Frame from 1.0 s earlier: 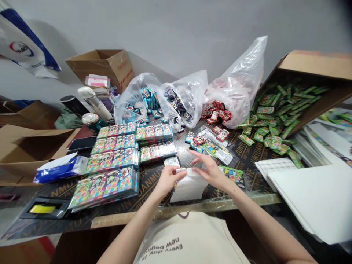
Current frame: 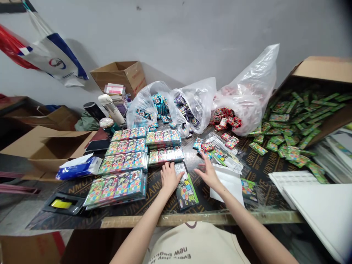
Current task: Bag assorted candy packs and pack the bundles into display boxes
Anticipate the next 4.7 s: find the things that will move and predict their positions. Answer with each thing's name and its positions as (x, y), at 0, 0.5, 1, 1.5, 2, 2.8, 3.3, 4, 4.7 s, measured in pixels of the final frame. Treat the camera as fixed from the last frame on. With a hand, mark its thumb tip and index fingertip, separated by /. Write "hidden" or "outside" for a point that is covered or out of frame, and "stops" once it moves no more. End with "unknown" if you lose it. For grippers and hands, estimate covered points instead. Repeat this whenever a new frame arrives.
left hand: (182, 172)/(175, 165) (182, 168)/(183, 161) (186, 170)/(186, 169) (186, 172)/(188, 174) (187, 172)/(192, 171) (185, 172)/(186, 172) (185, 173)/(187, 174) (190, 173)/(189, 171) (181, 180)/(179, 166)
right hand: (198, 169)/(203, 152) (193, 163)/(202, 147) (197, 166)/(206, 146) (201, 169)/(208, 151) (198, 167)/(211, 147) (194, 168)/(200, 149) (189, 169)/(187, 146) (190, 165)/(193, 146) (191, 179)/(190, 154)

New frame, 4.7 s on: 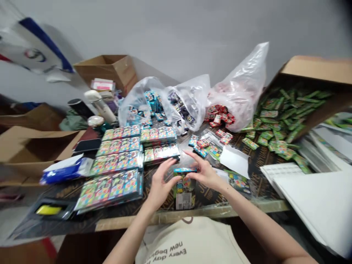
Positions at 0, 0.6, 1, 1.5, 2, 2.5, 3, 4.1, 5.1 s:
white sticker sheet: (234, 159) (234, 159) (234, 159) (234, 159) (234, 159) (234, 159) (238, 158) (246, 149) (246, 149)
clear candy bag with printed card: (185, 190) (180, 190) (180, 190) (178, 191) (176, 191) (179, 188) (163, 150) stops
clear candy bag with printed card: (233, 180) (233, 180) (233, 180) (233, 180) (233, 180) (233, 180) (229, 177) (189, 174) (180, 191)
left hand: (178, 178)/(175, 164) (180, 174)/(182, 173) (180, 178)/(185, 175) (176, 175)/(174, 175) (178, 174)/(175, 174) (180, 181)/(180, 173) (178, 157)/(177, 147) (186, 191)/(188, 184) (184, 195)/(187, 175)
right hand: (188, 176)/(186, 151) (188, 170)/(186, 160) (196, 168)/(193, 157) (177, 170)/(181, 172) (176, 170)/(178, 172) (188, 161)/(189, 156) (226, 164)/(229, 157) (205, 166)/(204, 163) (187, 193)/(186, 179)

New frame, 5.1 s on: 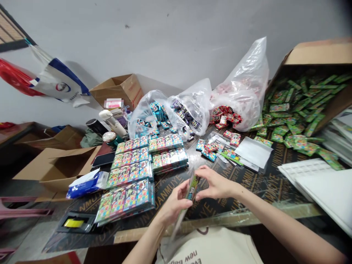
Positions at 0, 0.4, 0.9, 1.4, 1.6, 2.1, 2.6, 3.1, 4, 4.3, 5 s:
clear candy bag with printed card: (188, 199) (179, 194) (178, 195) (182, 199) (181, 197) (184, 192) (188, 176) (193, 187) (192, 196) (196, 198) (198, 199)
left hand: (194, 204)/(197, 182) (185, 183)/(187, 179) (183, 190)/(191, 180) (185, 184)/(189, 179) (188, 187)/(189, 179) (185, 180)/(186, 184) (192, 190)/(191, 179) (189, 179)/(189, 174) (189, 176)/(190, 174) (192, 178)/(192, 179) (191, 186)/(192, 185)
right hand: (198, 201)/(195, 186) (190, 175)/(190, 160) (187, 185)/(190, 180) (183, 176)/(189, 173) (183, 173)/(189, 169) (185, 174)/(185, 175) (195, 183)/(192, 175) (205, 166)/(197, 167) (200, 175)/(197, 171) (200, 175)/(197, 175) (203, 185)/(198, 180)

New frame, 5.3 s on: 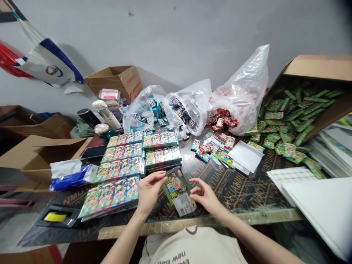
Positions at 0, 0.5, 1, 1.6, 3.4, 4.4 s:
clear candy bag with printed card: (179, 191) (176, 178) (186, 194) (165, 190) (172, 186) (172, 187)
blue candy pack: (195, 145) (195, 145) (189, 141) (184, 172) hidden hidden
dark purple candy pack: hidden hidden hidden hidden (190, 141) (197, 180)
left hand: (166, 177)/(166, 176) (154, 176)/(153, 173) (201, 209)/(199, 180) (186, 171)/(187, 180) (187, 193)/(182, 168) (181, 197)/(180, 170)
right hand: (191, 190)/(190, 177) (182, 180)/(175, 171) (190, 144)/(187, 134) (189, 185)/(185, 159) (194, 146)/(191, 135) (200, 190)/(195, 170)

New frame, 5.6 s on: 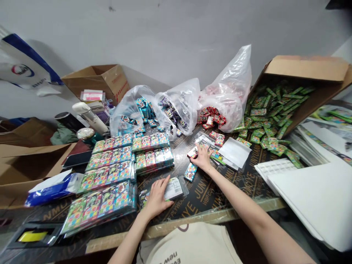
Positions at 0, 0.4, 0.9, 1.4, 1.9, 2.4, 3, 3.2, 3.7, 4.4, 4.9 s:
clear candy bag with printed card: (163, 192) (162, 189) (164, 190) (165, 186) (169, 187) (165, 192) (161, 190) (161, 190) (160, 191) (163, 188) (160, 189)
red candy pack: (194, 153) (192, 170) (195, 173) (187, 177) hidden hidden hidden hidden hidden hidden hidden
green candy pack: hidden hidden (243, 142) (243, 142) (248, 140) (237, 130) (183, 177) (187, 176) (177, 191) (182, 204) (184, 185)
left hand: (170, 201)/(171, 177) (170, 197)/(168, 172) (172, 199)/(167, 172) (173, 192)/(168, 168) (179, 196)/(185, 191) (174, 198)/(181, 184) (183, 178)/(183, 182) (184, 180)/(185, 181) (183, 182)/(179, 172) (180, 211)/(176, 203) (179, 187)/(176, 187)
right hand: (192, 157)/(196, 143) (198, 178)/(194, 158) (200, 182)/(195, 162) (191, 193)/(191, 163) (238, 136)/(249, 135) (233, 134)/(243, 125) (189, 191)/(186, 164) (188, 188)/(188, 161) (186, 206)/(180, 177) (192, 193)/(188, 182) (189, 195)/(187, 173)

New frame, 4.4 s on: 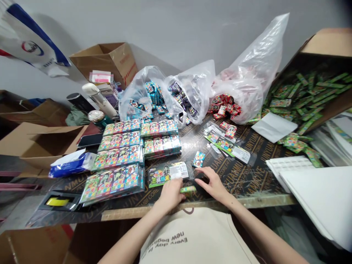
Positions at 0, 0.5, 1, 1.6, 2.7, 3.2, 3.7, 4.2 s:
clear candy bag with printed card: (170, 174) (167, 174) (172, 175) (190, 180) (193, 182) (194, 182) (194, 180) (192, 177)
green candy pack: (188, 190) (193, 173) (194, 173) hidden hidden hidden hidden hidden
flat clear bag with printed card: (233, 150) (233, 150) (233, 150) (233, 150) (233, 150) (233, 148) (223, 151) (223, 151)
left hand: (185, 196)/(182, 188) (186, 174)/(183, 173) (180, 185)/(180, 158) (178, 162)/(183, 163) (189, 161)/(188, 163) (192, 165)/(194, 168) (192, 164)/(190, 164) (187, 160)/(185, 160)
right hand: (199, 181)/(196, 170) (196, 183)/(195, 162) (197, 180)/(189, 159) (191, 154)/(195, 147) (199, 158)/(198, 159) (215, 150)/(214, 142) (243, 150)/(243, 144) (271, 167)/(279, 164)

